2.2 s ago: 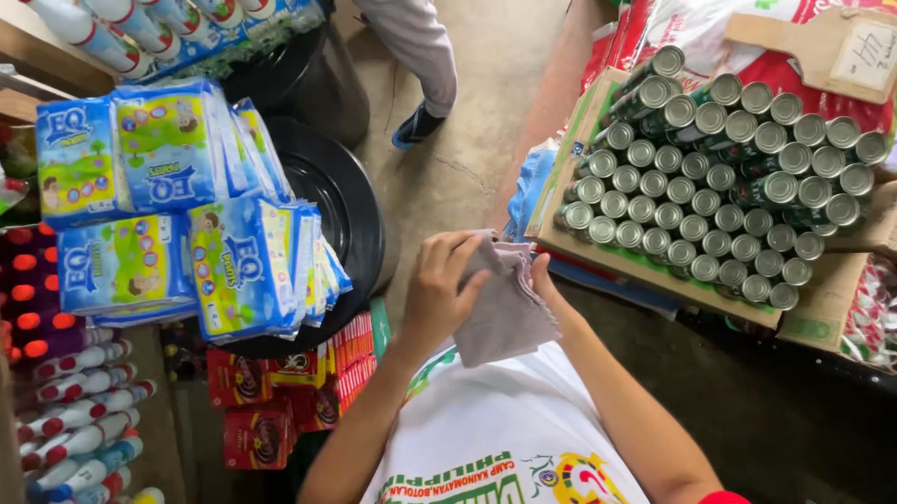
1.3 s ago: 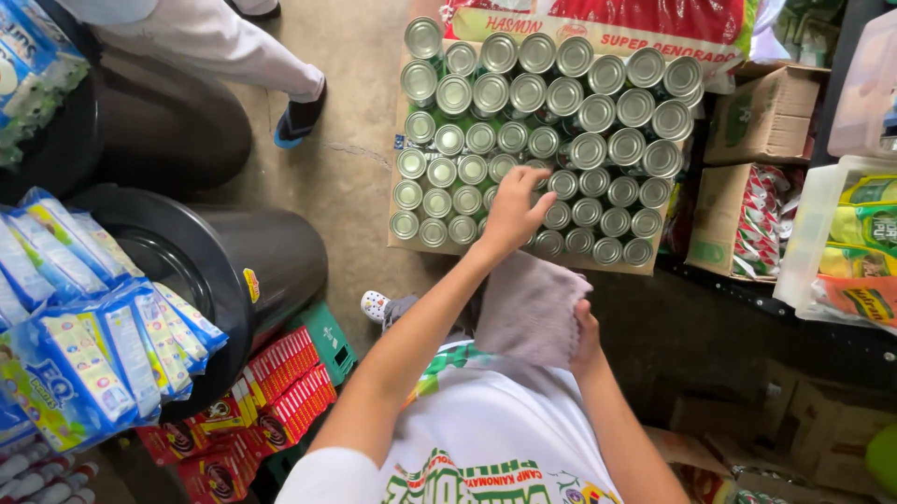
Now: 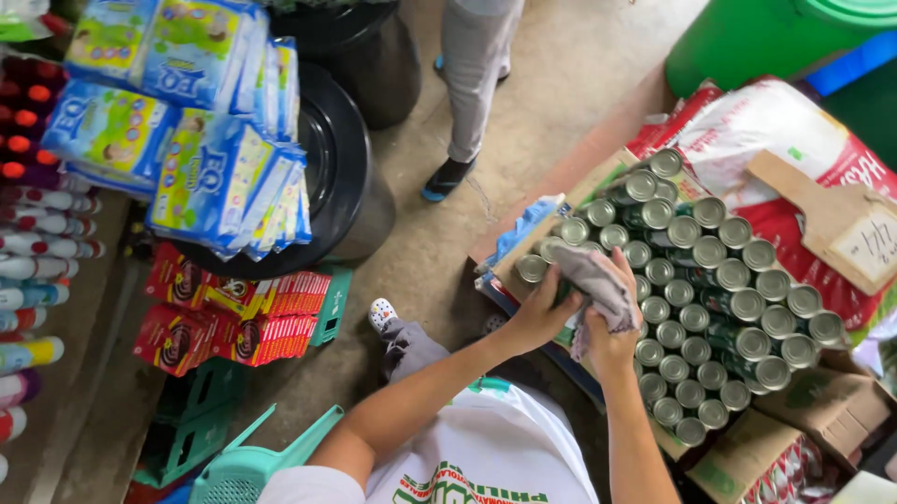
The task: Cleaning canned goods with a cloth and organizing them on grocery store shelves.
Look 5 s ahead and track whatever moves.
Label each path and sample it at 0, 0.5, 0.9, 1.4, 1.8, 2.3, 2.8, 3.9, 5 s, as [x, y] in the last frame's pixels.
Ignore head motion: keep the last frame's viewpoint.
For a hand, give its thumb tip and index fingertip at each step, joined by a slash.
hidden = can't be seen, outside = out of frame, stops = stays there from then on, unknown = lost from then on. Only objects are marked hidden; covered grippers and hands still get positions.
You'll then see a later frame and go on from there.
grey-mauve cleaning cloth: [597, 284] [497, 247] [383, 235] [346, 228] [410, 183] [470, 182] [436, 195] [414, 238] [445, 164]
green KIM can: [568, 284] [473, 269] [390, 260] [335, 248] [366, 237] [420, 220] [409, 215] [406, 212] [404, 209]
left hand: [577, 291]/[575, 266] [483, 283]/[483, 240] [407, 292]/[422, 237] [360, 272]/[365, 208] [381, 255]/[384, 196] [420, 223]/[434, 188] [390, 207]/[405, 183] [366, 210]/[396, 193] [377, 187]/[414, 179]
right hand: [589, 298]/[601, 263] [489, 247]/[492, 236] [380, 247]/[381, 219] [345, 248]/[347, 214] [405, 211]/[415, 180] [455, 223]/[466, 180] [424, 235]/[436, 170] [410, 263]/[406, 219] [437, 196]/[434, 173]

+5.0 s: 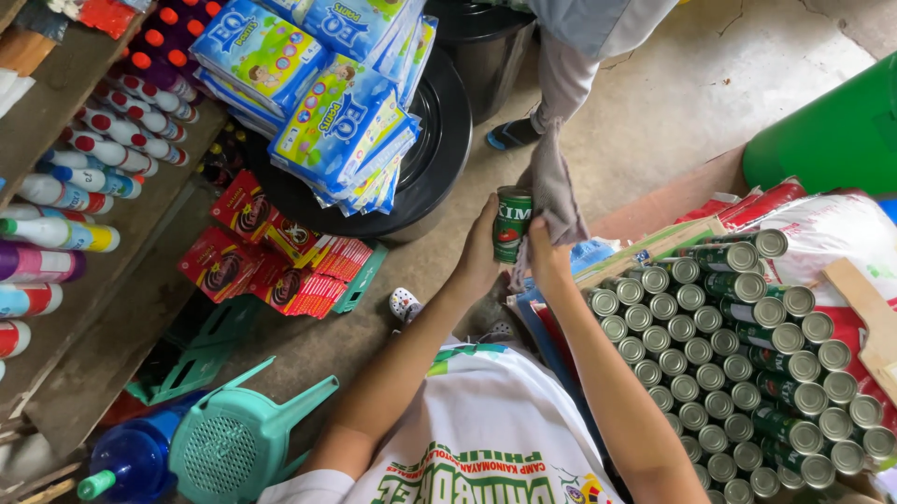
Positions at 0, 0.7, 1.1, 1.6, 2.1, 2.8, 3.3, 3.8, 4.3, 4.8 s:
grey-mauve cleaning cloth: [552, 196] [519, 220] [538, 194] [515, 220] [521, 217] [457, 197] [400, 187] [322, 64] [321, 57] outside
green KIM can: [512, 225] [497, 206] [518, 220] [493, 230] [492, 229] [453, 221] [376, 235] [285, 149] [174, 16] outside
left hand: [492, 197]/[524, 200] [480, 184]/[498, 177] [532, 242]/[525, 208] [516, 233]/[504, 199] [464, 209]/[477, 197] [474, 248]/[442, 195] [410, 253]/[379, 207] [299, 155]/[261, 136] [215, 6]/[136, 17] outside
right hand: [537, 222]/[536, 200] [493, 253]/[525, 190] [546, 212]/[554, 160] [525, 251]/[517, 219] [525, 228]/[512, 214] [471, 199]/[452, 204] [408, 203]/[403, 209] [337, 126]/[348, 95] [344, 128]/[299, 89] [198, 4]/outside

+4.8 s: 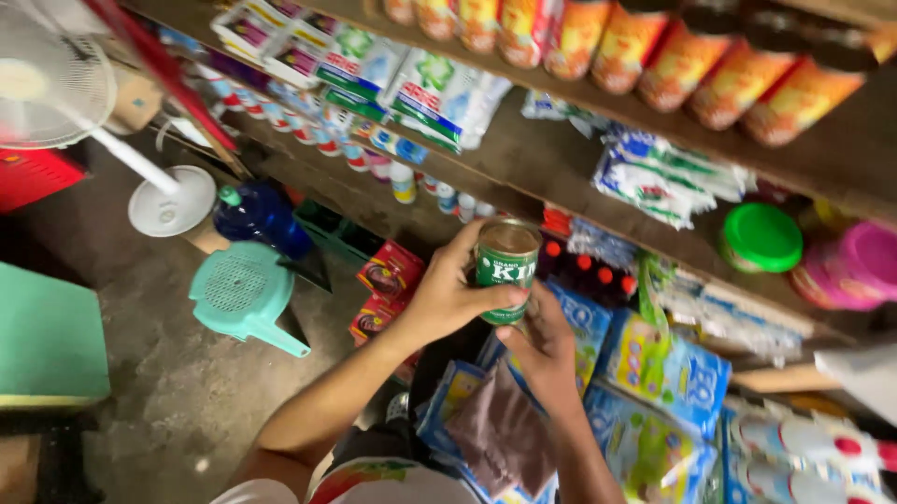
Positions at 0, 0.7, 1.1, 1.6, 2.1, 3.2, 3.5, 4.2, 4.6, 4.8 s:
green KIM can: [506, 270] [544, 224] [481, 259] outside outside outside outside outside outside outside
left hand: [525, 299]/[516, 230] [533, 272]/[528, 179] [475, 304]/[466, 208] [461, 88]/[439, 33] [532, 1]/outside outside outside outside outside outside
right hand: [497, 331]/[516, 280] [580, 255]/[582, 218] [492, 293]/[485, 218] outside outside outside outside outside outside outside

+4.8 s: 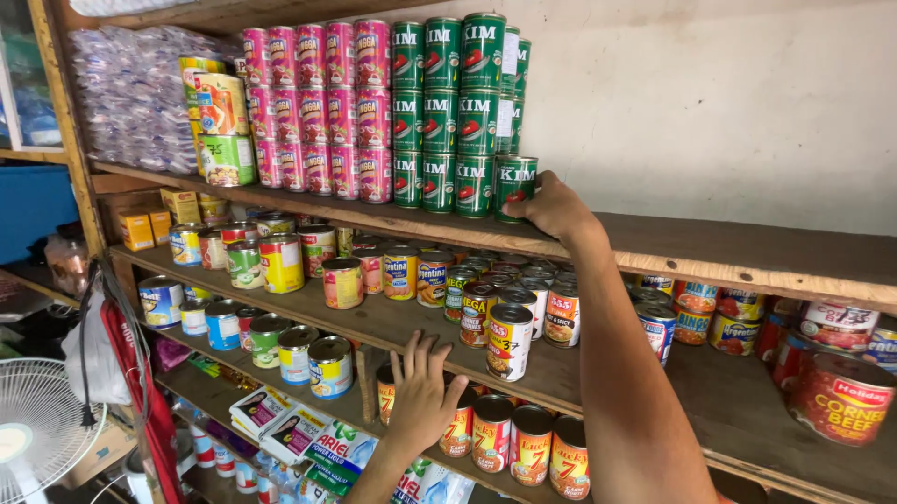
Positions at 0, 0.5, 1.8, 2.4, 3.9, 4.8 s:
green KIM can: [514, 189] [518, 188] [518, 188] [528, 188] [522, 191] [513, 223]
right hand: [505, 211]/[537, 187] [517, 209]/[541, 152] [527, 193]/[541, 133] [526, 200]/[563, 171] [509, 191]/[539, 159] unknown

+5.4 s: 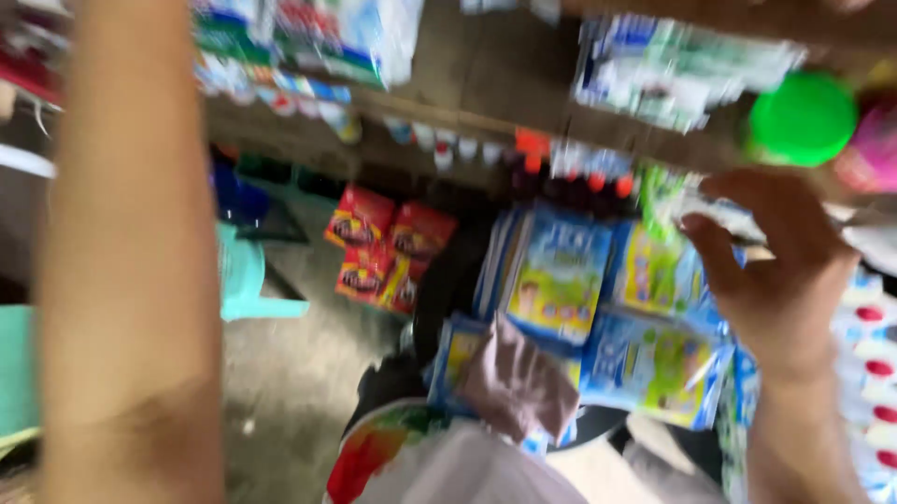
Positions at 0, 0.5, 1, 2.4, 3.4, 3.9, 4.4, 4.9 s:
grey-mauve cleaning cloth: [514, 382] [482, 374] [532, 259] [694, 308] [727, 278] [735, 270] [709, 260] [551, 263]
right hand: [692, 217]/[715, 189] [443, 390]/[458, 344] [491, 272]/[528, 235] [643, 297]/[679, 283] [663, 270]/[691, 248] [680, 250]/[694, 241] [647, 258]/[660, 231] [508, 295]/[524, 248]

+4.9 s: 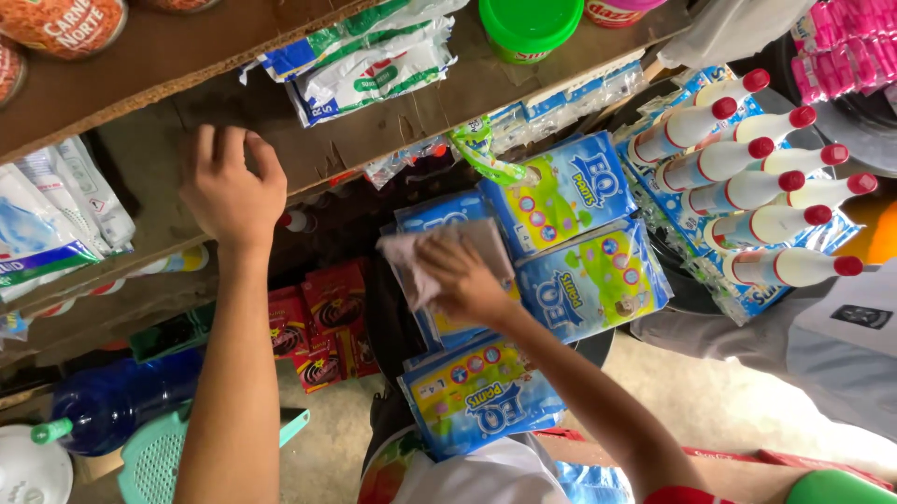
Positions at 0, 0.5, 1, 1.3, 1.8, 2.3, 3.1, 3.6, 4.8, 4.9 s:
grey-mauve cleaning cloth: [446, 259] [624, 164] [581, 248] [600, 287] [479, 360] [595, 203] [464, 334] outside outside outside
left hand: [247, 140]/[245, 148] [243, 138]/[244, 142] [243, 139]/[244, 142] [244, 139]/[245, 143] [238, 140]/[240, 140] [230, 155]/[232, 156] unknown
right hand: [433, 309]/[414, 259] [596, 180]/[604, 147] [552, 281]/[553, 242] [557, 313]/[576, 267] [480, 404]/[455, 368] [553, 221]/[566, 181] [474, 363]/[465, 348] outside outside outside

